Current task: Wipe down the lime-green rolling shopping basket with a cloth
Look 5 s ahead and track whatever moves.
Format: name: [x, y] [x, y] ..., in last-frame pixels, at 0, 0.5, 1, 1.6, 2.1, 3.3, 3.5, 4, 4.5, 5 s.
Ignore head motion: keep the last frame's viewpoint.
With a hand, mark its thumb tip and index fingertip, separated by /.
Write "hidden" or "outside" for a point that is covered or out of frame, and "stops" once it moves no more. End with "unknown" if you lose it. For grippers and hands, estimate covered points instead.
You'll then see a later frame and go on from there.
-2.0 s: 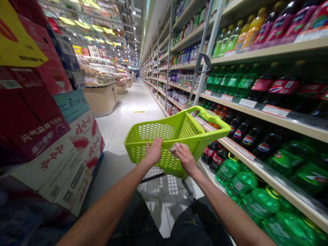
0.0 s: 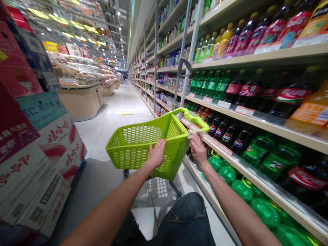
small whitish cloth: [194, 135] [179, 145] [173, 149] [183, 140] [176, 153] [149, 142] [147, 158] [133, 153] [113, 152] [120, 149]
left hand: [160, 155]/[167, 140] [173, 150]/[174, 143] [180, 153]/[179, 153] [157, 153]/[158, 140] [156, 155]/[159, 141] [140, 157]/[144, 144] [135, 157]/[141, 144] [120, 156]/[127, 145] [109, 154]/[112, 140] [107, 155]/[115, 144]
right hand: [195, 145]/[189, 139] [184, 147]/[181, 139] [176, 162]/[175, 148] [185, 151]/[179, 147] [183, 157]/[176, 154] [155, 152]/[148, 148] [149, 161]/[143, 159] [134, 160]/[128, 157] [116, 163]/[111, 161] [119, 149]/[117, 146]

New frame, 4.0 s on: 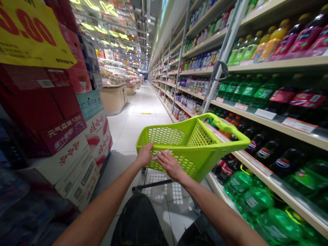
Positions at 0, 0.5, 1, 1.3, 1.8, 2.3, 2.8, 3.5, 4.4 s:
lime-green rolling shopping basket: [184, 146] [186, 145] [185, 144] [184, 145] [186, 143] [188, 140] [185, 136] stops
small whitish cloth: [162, 154] [143, 150] [150, 148] [196, 149] [218, 141] [224, 140] [221, 136] [191, 141] [198, 140]
left hand: [149, 154]/[155, 144] [140, 151]/[142, 138] [138, 152]/[144, 142] [146, 155]/[152, 145] [164, 158]/[172, 147] [165, 156]/[172, 146] [166, 156]/[171, 143] [171, 157]/[173, 143] [161, 156]/[162, 143]
right hand: [162, 161]/[156, 158] [146, 162]/[141, 158] [149, 148]/[147, 144] [192, 148]/[189, 143] [223, 144]/[218, 139] [230, 144]/[225, 139] [220, 139]/[216, 133] [194, 142]/[189, 137] [203, 142]/[198, 136]

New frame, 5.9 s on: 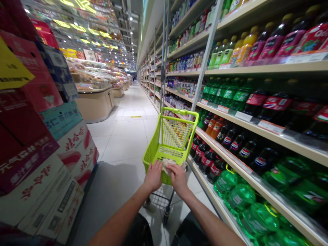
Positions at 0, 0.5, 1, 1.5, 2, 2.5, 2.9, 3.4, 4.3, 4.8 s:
small whitish cloth: [169, 165] [170, 164] [169, 164] [164, 163] [171, 164] [171, 164] [172, 175] [181, 181] [173, 163] [170, 158]
left hand: [159, 177]/[161, 163] [161, 178]/[163, 163] [151, 173]/[157, 163] [152, 170]/[158, 160] [157, 174]/[162, 163] [153, 174]/[159, 163] [149, 175]/[157, 164] [151, 175]/[158, 164] [152, 176]/[158, 164] [153, 178]/[159, 164]
right hand: [171, 171]/[165, 168] [174, 174]/[167, 166] [165, 170]/[160, 162] [160, 167]/[156, 161] [173, 169]/[167, 162] [171, 169]/[165, 163] [162, 181]/[159, 179] [184, 180]/[179, 176] [178, 170]/[172, 163] [175, 167]/[170, 159]

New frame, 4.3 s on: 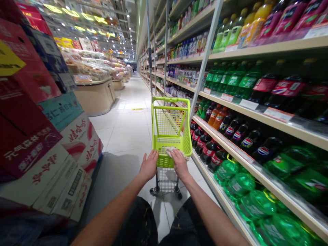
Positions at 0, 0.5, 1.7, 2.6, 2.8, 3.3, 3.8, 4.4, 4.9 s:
small whitish cloth: [173, 152] [170, 148] [169, 155] [169, 156] [182, 154] [184, 152] [180, 154] stops
left hand: [152, 165]/[159, 153] [153, 167]/[159, 154] [156, 166]/[161, 154] [158, 164]/[164, 155] [157, 162]/[163, 154] [157, 164]/[163, 154] [156, 162]/[162, 153] [162, 159]/[167, 153] [177, 165]/[184, 161]
right hand: [178, 159]/[172, 153] [175, 156]/[170, 148] [177, 159]/[173, 151] [176, 159]/[172, 152] [185, 157]/[181, 150] [184, 157]/[180, 150] [182, 157]/[178, 151] [183, 156]/[180, 151] [187, 158]/[181, 152]

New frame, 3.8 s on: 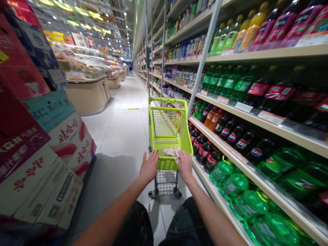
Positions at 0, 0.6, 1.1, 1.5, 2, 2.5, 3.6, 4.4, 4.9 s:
lime-green rolling shopping basket: [170, 133] [170, 133] [165, 131] [163, 135] [160, 137] [157, 140] [160, 141] [157, 140] [157, 140]
small whitish cloth: [177, 156] [178, 155] [178, 157] [186, 160] [191, 154] [186, 150] [168, 151] [161, 149] [160, 148]
left hand: [153, 164]/[159, 155] [159, 161]/[164, 155] [175, 167]/[181, 163] [161, 151]/[167, 145] [160, 155]/[165, 143] [155, 153]/[160, 142] [166, 153]/[169, 141] [157, 143]/[159, 143] [156, 142]/[158, 141]
right hand: [179, 159]/[175, 152] [180, 157]/[177, 152] [184, 159]/[178, 154] [191, 164]/[185, 157] [193, 159]/[189, 151] [189, 154]/[185, 147] [169, 144]/[168, 138] [183, 155]/[182, 148] [188, 156]/[186, 150]

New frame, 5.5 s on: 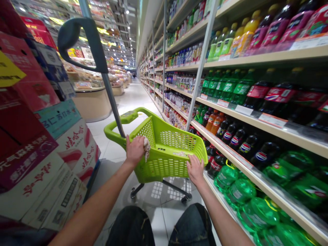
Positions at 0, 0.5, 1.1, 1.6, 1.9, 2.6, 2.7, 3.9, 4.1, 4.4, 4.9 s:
small whitish cloth: [146, 147] [154, 151] [153, 149] [153, 149] [163, 154] [156, 150] [161, 152] [185, 155] [187, 154] [193, 156] [188, 156]
left hand: [144, 143]/[148, 140] [154, 149]/[157, 144] [154, 147]/[156, 143] [153, 147]/[155, 141] [161, 150]/[164, 146] [155, 147]/[157, 142] [160, 150]/[162, 145] [163, 159]/[164, 150] [161, 159]/[164, 150] [164, 161]/[166, 151] [167, 163]/[170, 151]
right hand: [188, 162]/[188, 155] [188, 163]/[187, 156] [188, 163]/[188, 156] [189, 163]/[189, 156] [190, 163]/[189, 156] [190, 164]/[189, 156] [190, 164]/[189, 156] [184, 160]/[183, 157] [194, 164]/[188, 155] [195, 166]/[189, 157] [193, 167]/[188, 158]

